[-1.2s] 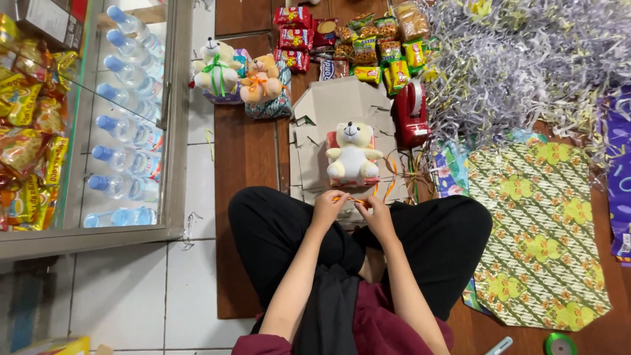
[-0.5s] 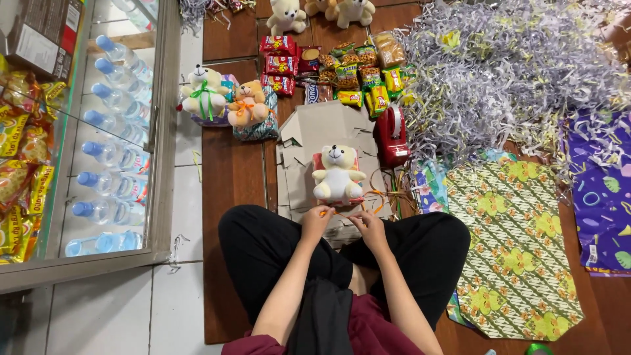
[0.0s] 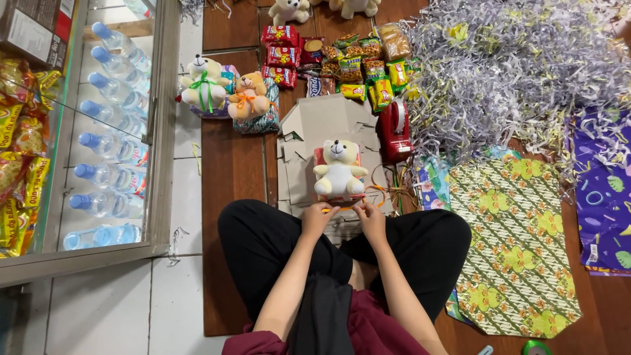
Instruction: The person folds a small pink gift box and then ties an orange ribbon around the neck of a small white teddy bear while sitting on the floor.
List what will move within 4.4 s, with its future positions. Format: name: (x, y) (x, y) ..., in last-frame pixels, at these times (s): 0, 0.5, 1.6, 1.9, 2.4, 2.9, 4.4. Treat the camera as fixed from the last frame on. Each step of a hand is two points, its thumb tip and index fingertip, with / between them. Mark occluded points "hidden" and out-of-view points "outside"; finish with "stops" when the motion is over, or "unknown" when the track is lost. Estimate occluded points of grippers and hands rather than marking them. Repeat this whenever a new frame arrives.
orange ribbon: (347, 206) (344, 201) (334, 198) (331, 198) (345, 191) (335, 196) (335, 190)
small white teddy bear: (340, 169) (340, 169) (334, 153) (332, 153) (332, 154) (331, 155) (334, 159)
small pink gift box: (340, 178) (339, 176) (332, 161) (331, 161) (331, 162) (332, 164) (334, 168)
left hand: (340, 207)/(336, 210) (333, 205)/(330, 205) (316, 196)/(306, 178) (317, 197)/(300, 177) (312, 192)/(305, 174) (322, 197)/(308, 194) (295, 176)/(303, 178)
right hand: (356, 206)/(355, 210) (351, 203)/(353, 207) (345, 197)/(345, 196) (343, 198)/(343, 196) (346, 194)/(346, 193) (348, 192)/(349, 192) (362, 193)/(359, 185)

